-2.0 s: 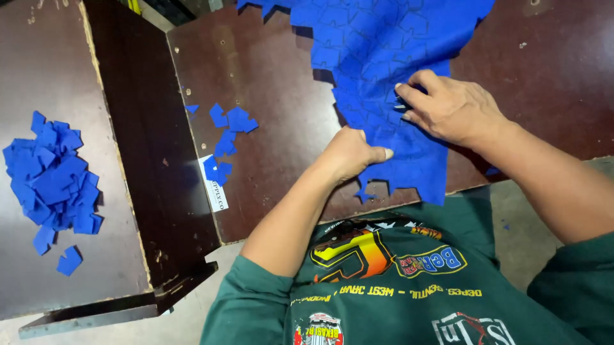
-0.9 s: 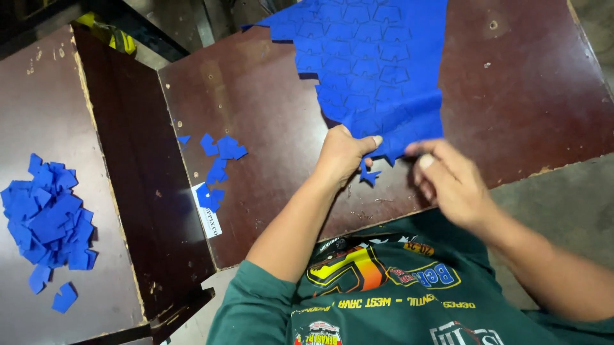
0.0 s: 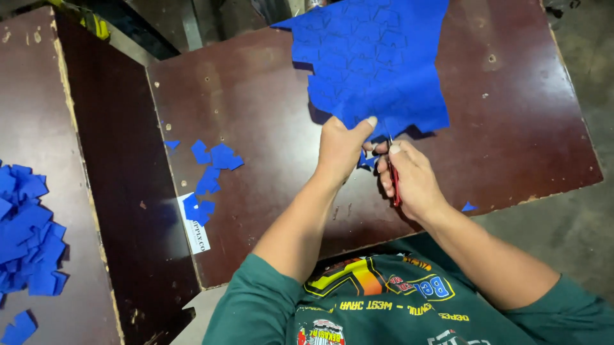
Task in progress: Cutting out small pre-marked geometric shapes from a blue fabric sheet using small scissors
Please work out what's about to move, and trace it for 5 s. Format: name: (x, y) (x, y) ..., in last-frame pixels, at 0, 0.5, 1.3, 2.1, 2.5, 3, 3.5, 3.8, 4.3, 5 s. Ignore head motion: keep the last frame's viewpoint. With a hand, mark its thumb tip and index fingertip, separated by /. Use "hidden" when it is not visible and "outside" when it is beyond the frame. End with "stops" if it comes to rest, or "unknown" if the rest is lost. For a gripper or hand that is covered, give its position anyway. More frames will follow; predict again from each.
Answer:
blue fabric sheet with marked shapes: (374, 58) (370, 54) (373, 57) (374, 60) (374, 61) (373, 62) (381, 80) (379, 114) (375, 120) (373, 126)
small red-handled scissors: (394, 174) (389, 168) (390, 168) (390, 167) (392, 163) (394, 164) (422, 175) (390, 213) (375, 228) (377, 234)
left hand: (372, 120)/(371, 128) (374, 121)/(373, 126) (378, 123)/(377, 124) (379, 124)/(377, 126) (379, 126)/(377, 127) (381, 124)/(376, 132) (373, 157)/(367, 162) (358, 182)/(356, 192) (340, 184)/(346, 200) (349, 190)/(352, 205)
right hand: (393, 148)/(377, 149) (388, 142)/(374, 146) (390, 142)/(376, 147) (393, 140)/(380, 145) (393, 136)/(380, 149) (392, 140)/(379, 149) (413, 156)/(393, 153) (387, 206)/(375, 217) (368, 214)/(362, 233) (370, 217)/(362, 235)

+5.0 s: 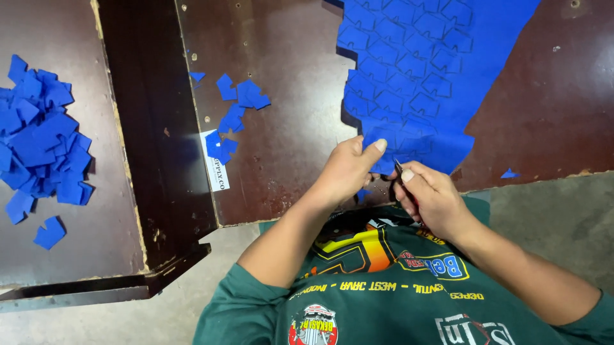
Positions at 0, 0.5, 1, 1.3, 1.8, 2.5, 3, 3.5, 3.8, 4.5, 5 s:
blue fabric sheet with marked shapes: (422, 69) (424, 71) (423, 73) (423, 74) (421, 74) (418, 68) (432, 27) (432, 33) stops
small red-handled scissors: (407, 190) (407, 190) (406, 187) (408, 186) (405, 190) (406, 172) (423, 143) (424, 149) (422, 144) stops
left hand: (384, 141)/(383, 159) (385, 140)/(384, 164) (386, 140)/(385, 163) (389, 153)/(385, 164) (389, 148)/(390, 161) (391, 134)/(390, 145) (410, 94)/(410, 103) (405, 100)/(405, 108) (408, 100)/(408, 108) (408, 97)/(406, 107) (409, 100)/(405, 112)
right hand: (402, 171)/(391, 189) (403, 173)/(393, 194) (405, 173)/(394, 191) (406, 173)/(396, 191) (404, 175)/(392, 188) (405, 156)/(392, 169) (419, 118)/(405, 132) (421, 125)/(406, 131) (420, 120)/(405, 133) (420, 118)/(407, 133) (419, 116)/(409, 137)

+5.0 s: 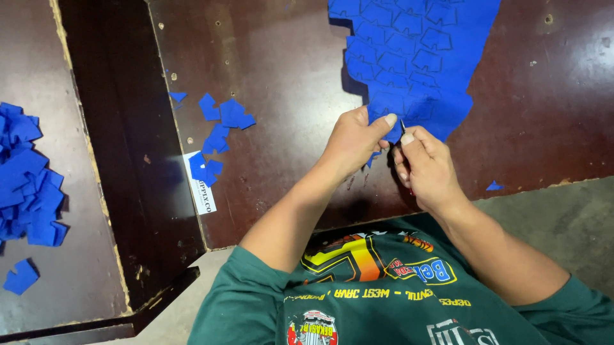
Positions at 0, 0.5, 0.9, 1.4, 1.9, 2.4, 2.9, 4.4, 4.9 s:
blue fabric sheet with marked shapes: (414, 56) (412, 58) (412, 72) (442, 103) (426, 106) (420, 105) (418, 102) (405, 103) (403, 103)
small red-handled scissors: (406, 158) (428, 170) (419, 162) (409, 152) (360, 190) (351, 193) (351, 187) (344, 187) (341, 188)
left hand: (392, 118)/(389, 130) (387, 118)/(386, 131) (371, 145)/(355, 153) (337, 155)/(335, 161) (323, 165)/(328, 161) (316, 161)/(321, 155) (320, 167)/(322, 158) (318, 175)/(321, 174) (318, 177)/(319, 175)
right hand: (403, 133)/(394, 155) (424, 144)/(405, 146) (416, 70)/(407, 68) (413, 137)/(401, 127) (348, 175)/(341, 186) (340, 179)/(341, 202) (340, 175)/(342, 196) (338, 177)/(339, 199) (334, 176)/(336, 199)

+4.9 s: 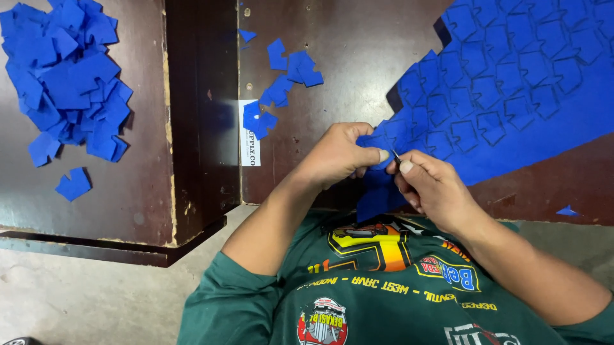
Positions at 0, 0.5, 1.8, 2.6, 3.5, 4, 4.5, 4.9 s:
blue fabric sheet with marked shapes: (508, 94) (503, 94) (502, 86) (496, 85) (495, 84) (496, 83) (501, 56) (516, 43)
small red-handled scissors: (405, 172) (401, 169) (397, 159) (396, 155) (395, 155) (394, 155) (434, 142) (444, 160)
left hand: (381, 156)/(382, 154) (383, 157)/(381, 157) (381, 147)/(375, 152) (378, 141)/(375, 158) (381, 145)/(380, 160) (380, 150)/(377, 164) (380, 143)/(372, 162) (370, 158)/(366, 167)
right hand: (400, 158)/(395, 183) (398, 160)/(394, 181) (393, 148)/(389, 173) (394, 146)/(386, 166) (392, 146)/(389, 170) (391, 147)/(388, 169) (419, 147)/(412, 148) (421, 165)/(403, 156)

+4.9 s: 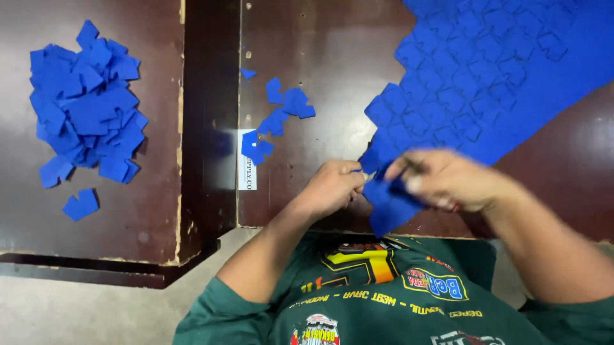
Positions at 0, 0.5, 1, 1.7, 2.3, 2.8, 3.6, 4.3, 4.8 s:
blue fabric sheet with marked shapes: (475, 86) (479, 112) (508, 141) (492, 122) (492, 118) (485, 116) (477, 112) (482, 109) (482, 109)
small red-handled scissors: (424, 182) hidden hidden (395, 84) (404, 78) (411, 127) (405, 116) (402, 132) (398, 130)
left hand: (359, 181)/(356, 189) (351, 165)/(346, 179) (361, 121)/(359, 137) (359, 86)/(365, 107) (369, 104)/(370, 89) (360, 97)/(362, 100) (360, 108)/(357, 97) (357, 102)/(361, 95) (356, 102)/(362, 96)
right hand: (405, 187)/(388, 179) (481, 118)/(479, 94) (476, 173)/(480, 153) (389, 88)/(382, 70) (400, 78)/(398, 59) (394, 99)/(379, 115) (388, 96)/(382, 114) (385, 113)/(379, 129) (385, 112)/(381, 132)

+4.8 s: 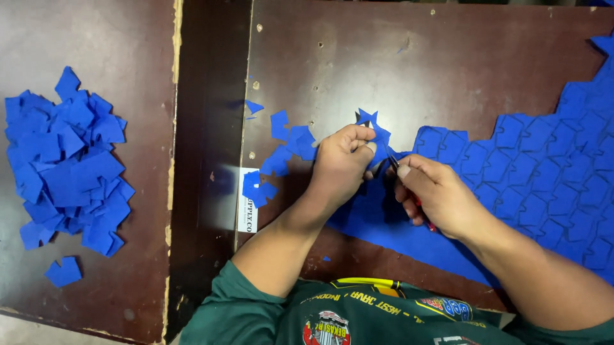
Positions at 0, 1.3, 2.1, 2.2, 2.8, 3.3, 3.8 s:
small red-handled scissors: (413, 192) (409, 181) (412, 187) (411, 189) (408, 182) (408, 182) (407, 176)
left hand: (370, 150)/(377, 141) (380, 153)/(385, 141) (380, 153)/(386, 140) (379, 152)/(385, 140) (380, 154)/(386, 143) (382, 156)/(386, 143) (386, 164)/(391, 148)
right hand: (400, 169)/(394, 189) (401, 166)/(391, 182) (402, 161)/(388, 178) (402, 164)/(386, 177) (402, 164)/(391, 181) stops

